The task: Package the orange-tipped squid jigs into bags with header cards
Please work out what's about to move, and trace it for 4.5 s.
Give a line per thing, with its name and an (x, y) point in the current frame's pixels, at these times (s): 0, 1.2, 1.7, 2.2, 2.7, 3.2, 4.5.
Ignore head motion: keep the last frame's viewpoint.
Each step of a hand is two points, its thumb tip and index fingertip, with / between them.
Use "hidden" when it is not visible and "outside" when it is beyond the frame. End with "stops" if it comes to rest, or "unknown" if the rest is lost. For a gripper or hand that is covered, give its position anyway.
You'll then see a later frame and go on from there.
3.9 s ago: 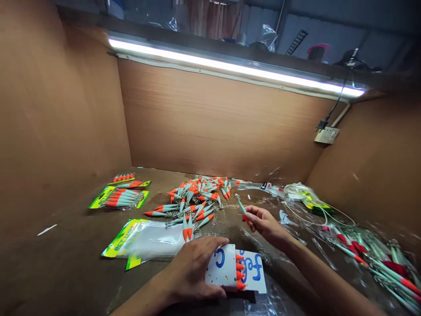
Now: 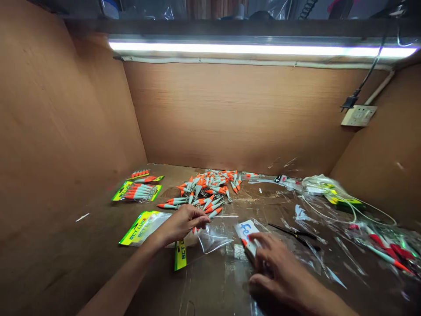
white folded card with blue lettering: (250, 238) (250, 261) (256, 257) (255, 251) (253, 250) stops
clear bag with yellow header: (199, 245) (189, 243) (190, 247) (203, 236) (202, 234) (208, 229) (205, 240)
bunch of orange-tipped squid jigs: hidden (238, 265) (239, 257) (239, 246) (238, 247) (237, 241) (237, 251)
left hand: (210, 218)/(207, 229) (234, 249)/(233, 238) (240, 265)/(233, 267) (240, 246)/(234, 253) (239, 245)/(236, 252) (241, 259)/(243, 252) (244, 301)/(242, 241)
right hand: (257, 281)/(258, 269) (280, 278)/(251, 240) (280, 280)/(254, 236) (268, 274)/(248, 244) (256, 271)/(245, 238) (253, 269)/(244, 242) (264, 270)/(245, 235)

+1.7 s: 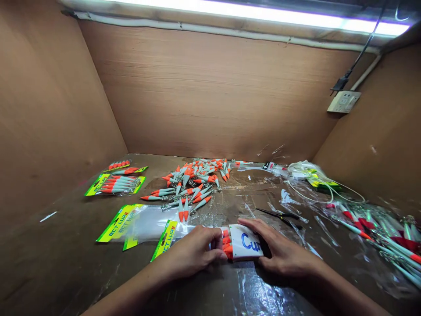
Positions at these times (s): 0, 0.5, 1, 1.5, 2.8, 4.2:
white folded card with blue lettering: (243, 242) (243, 236) (241, 236) (240, 233) (240, 235) (225, 177)
clear bag with yellow header: (176, 240) (191, 227) (189, 225) (195, 219) (192, 232) (204, 225)
bunch of orange-tipped squid jigs: (227, 244) (227, 234) (226, 234) (225, 228) (225, 238) hidden
left hand: (228, 252)/(221, 254) (228, 233)/(223, 241) (227, 233)/(224, 239) (229, 245)/(231, 239) (232, 285)/(231, 228) (231, 199)/(232, 169)
right hand: (266, 261)/(242, 223) (255, 256)/(236, 230) (243, 255)/(233, 225) (241, 254)/(232, 229) (251, 253)/(233, 222) (276, 160)/(280, 124)

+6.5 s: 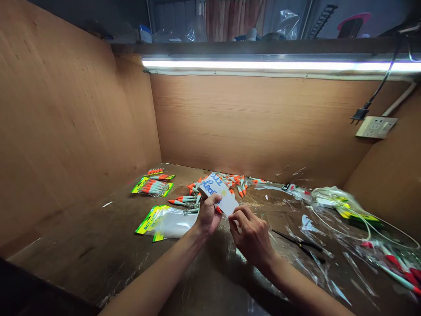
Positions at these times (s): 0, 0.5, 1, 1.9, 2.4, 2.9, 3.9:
white folded card with blue lettering: (218, 192) (237, 201) (240, 207) (266, 185) (282, 199) stops
clear bag with yellow header: (243, 244) (242, 250) (238, 248) (237, 234) (239, 254) (242, 233) (241, 230)
bunch of orange-tipped squid jigs: hidden hidden hidden (239, 218) (240, 240) (245, 224) (244, 220)
left hand: (222, 197)/(222, 188) (239, 219)/(236, 184) (224, 195)/(238, 185) (250, 236)/(251, 205) (242, 227)/(250, 202) (249, 227)/(249, 225) (250, 219)/(246, 217)
right hand: (234, 220)/(231, 223) (241, 204)/(238, 184) (247, 208)/(241, 195) (269, 183)/(267, 169) (247, 199)/(246, 198) (258, 195)/(258, 198) (251, 210)/(250, 204)

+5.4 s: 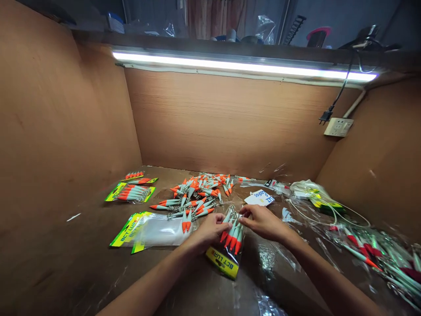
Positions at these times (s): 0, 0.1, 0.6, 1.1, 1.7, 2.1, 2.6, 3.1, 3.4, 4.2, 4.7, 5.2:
clear bag with yellow header: (228, 245) (227, 252) (231, 262) (232, 260) (232, 261) (220, 269) stops
bunch of orange-tipped squid jigs: (233, 233) (233, 242) (237, 251) (237, 248) (238, 250) (228, 259) stops
left hand: (236, 225)/(230, 227) (238, 232)/(230, 234) (240, 234)/(235, 238) (242, 238)/(234, 227) (239, 244)/(234, 232) (227, 241)/(223, 235) (230, 251)/(226, 236) (229, 245)/(225, 241) (229, 246)/(225, 241) (230, 248)/(226, 242) stops
right hand: (241, 219)/(239, 216) (244, 227)/(241, 222) (245, 230)/(244, 222) (243, 229)/(245, 225) (247, 229)/(248, 229) (247, 232)/(243, 231) (244, 235)/(240, 234) (245, 238)/(245, 244) (245, 246)/(240, 243) (241, 242)/(235, 242) stops

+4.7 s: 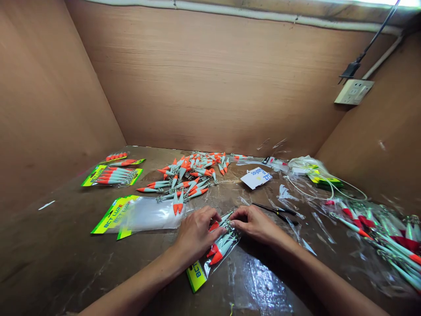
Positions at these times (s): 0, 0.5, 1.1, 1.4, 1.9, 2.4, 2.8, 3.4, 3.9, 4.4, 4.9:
left hand: (223, 230)/(219, 224) (224, 229)/(220, 226) (223, 226)/(221, 224) (220, 222)/(220, 225) stops
right hand: (232, 223)/(228, 224) (232, 223)/(229, 224) (236, 223)/(234, 225) (238, 222)/(236, 224) (239, 223)/(235, 220) (242, 216)/(238, 214) (239, 214)/(236, 211) (236, 219)/(233, 215) (239, 214)/(235, 214) (244, 216)/(240, 212) (242, 218)/(237, 216)

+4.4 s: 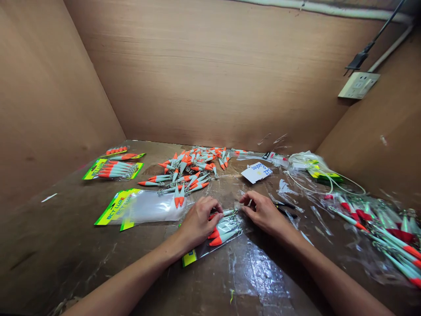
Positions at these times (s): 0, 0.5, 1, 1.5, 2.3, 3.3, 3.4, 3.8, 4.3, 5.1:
clear bag with yellow header: (210, 236) (213, 236) (211, 238) (210, 239) (207, 237) (205, 245) (204, 244) (205, 248) (206, 251) (207, 231)
bunch of orange-tipped squid jigs: (224, 229) (226, 228) (225, 230) (223, 231) (221, 229) (218, 235) (217, 235) (219, 235) (221, 234) (218, 220)
left hand: (221, 214)/(222, 216) (222, 215)/(223, 214) (222, 215)/(223, 211) (221, 213)/(221, 216) (218, 217)/(216, 212) (223, 218)/(219, 208) (221, 217)/(219, 208) (221, 216)/(220, 214) (221, 219)/(213, 217) (214, 201)/(214, 200)
right hand: (244, 208)/(240, 205) (242, 210)/(238, 209) (239, 213)/(236, 212) (237, 214)/(233, 213) (234, 211)/(230, 212) (229, 217)/(225, 211) (230, 217)/(225, 211) (231, 215)/(226, 210) (230, 213)/(225, 208) (242, 198)/(244, 189)

